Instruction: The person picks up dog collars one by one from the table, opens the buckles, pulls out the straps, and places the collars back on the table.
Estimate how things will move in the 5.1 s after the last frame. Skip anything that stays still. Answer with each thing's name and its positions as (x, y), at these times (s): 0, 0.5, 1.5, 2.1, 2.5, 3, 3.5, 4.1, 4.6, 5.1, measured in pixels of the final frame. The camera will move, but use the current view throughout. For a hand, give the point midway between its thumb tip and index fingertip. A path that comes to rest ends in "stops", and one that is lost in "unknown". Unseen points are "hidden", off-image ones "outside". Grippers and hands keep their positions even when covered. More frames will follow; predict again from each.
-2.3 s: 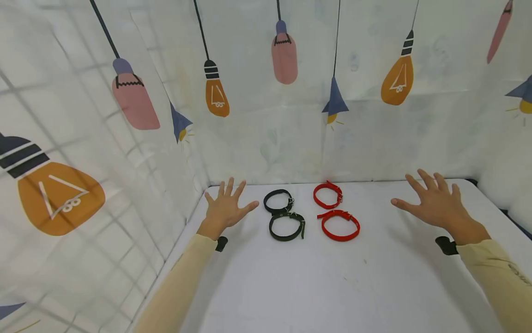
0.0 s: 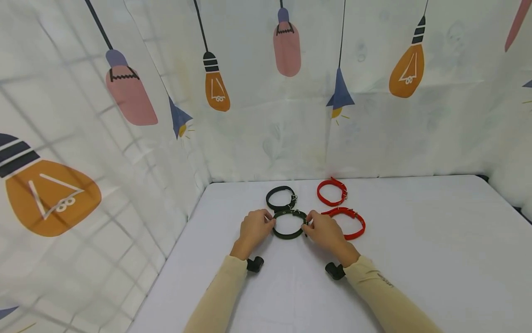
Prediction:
dark green dog collar: (289, 224) (289, 225) (295, 210) (303, 207) (305, 211) (305, 226) (311, 229) (307, 232) (310, 232) (318, 225)
left hand: (265, 222) (265, 224) (274, 204) (286, 206) (286, 205) (290, 208) (292, 214) (289, 216) (292, 216) (298, 216)
right hand: (297, 228) (295, 228) (302, 211) (309, 206) (308, 209) (296, 222) (295, 227) (306, 216) (308, 219) (319, 214)

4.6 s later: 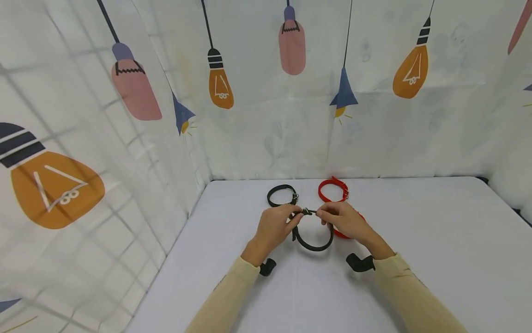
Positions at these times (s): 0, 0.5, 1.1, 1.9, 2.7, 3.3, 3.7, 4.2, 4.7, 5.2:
dark green dog collar: (313, 230) (321, 223) (329, 214) (328, 216) (327, 214) (329, 218) stops
left hand: (295, 215) (301, 214) (312, 206) (323, 209) (321, 210) (322, 211) (319, 209) (317, 209) (317, 209) (322, 213)
right hand: (310, 218) (321, 213) (326, 207) (326, 209) (324, 210) (325, 212) (327, 212) (331, 209) (332, 208) (327, 214)

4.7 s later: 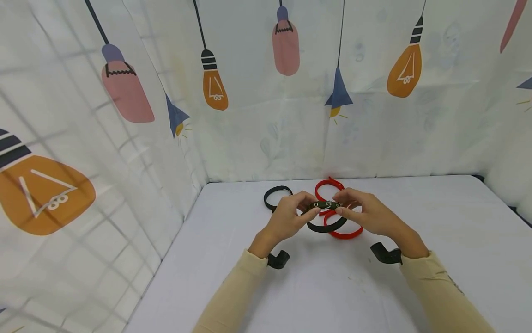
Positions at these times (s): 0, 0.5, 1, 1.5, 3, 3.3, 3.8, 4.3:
left hand: (312, 210) (317, 214) (317, 213) (317, 210) (315, 211) (314, 210) (314, 212) (319, 219)
right hand: (328, 208) (323, 214) (326, 210) (327, 206) (329, 208) (338, 203) (337, 199) (331, 200)

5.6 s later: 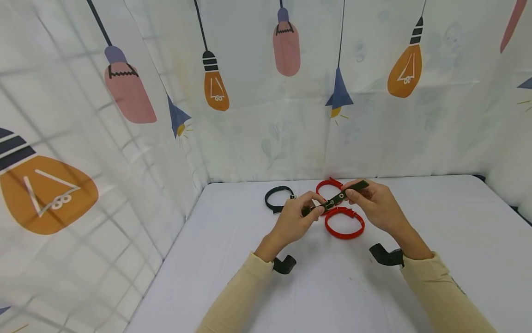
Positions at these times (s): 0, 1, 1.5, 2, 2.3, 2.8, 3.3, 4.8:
left hand: (318, 209) (317, 218) (316, 214) (314, 214) (307, 210) (306, 207) (298, 199) (296, 199)
right hand: (339, 194) (336, 197) (335, 198) (328, 204) (326, 208) (325, 208) (330, 205) (329, 205)

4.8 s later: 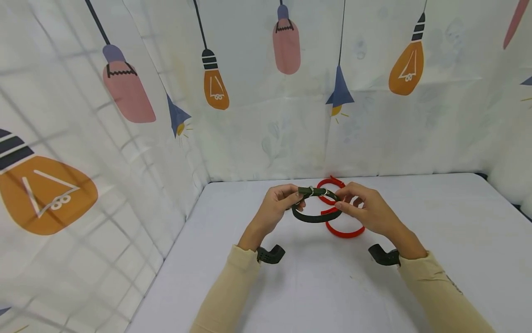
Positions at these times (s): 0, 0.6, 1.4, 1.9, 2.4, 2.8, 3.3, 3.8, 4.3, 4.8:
dark green dog collar: (317, 204) (314, 203) (312, 203) (310, 204) (299, 218) (291, 230) (287, 240) (286, 245) stops
left hand: (297, 199) (288, 192) (279, 189) (270, 193) (258, 207) (251, 214) (250, 225) (256, 231) (252, 233) (262, 218)
right hand: (330, 205) (331, 205) (334, 204) (335, 200) (327, 206) (314, 218) (309, 235) (309, 240) (310, 238) (335, 212)

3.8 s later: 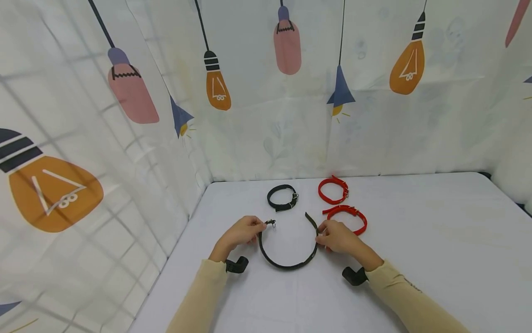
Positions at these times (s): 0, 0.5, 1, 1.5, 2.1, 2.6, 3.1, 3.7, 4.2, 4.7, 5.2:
red dog collar: (347, 220) (347, 220) (347, 220) (347, 220) (347, 220) (347, 220) (348, 222) (344, 204) (340, 199) (336, 201) (336, 205)
left hand: (257, 230) (254, 232) (264, 217) (295, 209) (317, 214) (323, 217) (323, 221) (318, 201) (313, 192) (320, 197) (321, 200)
right hand: (310, 239) (311, 237) (336, 211) (357, 201) (358, 210) (358, 217) (357, 222) (354, 199) (350, 193) (346, 195) (339, 198)

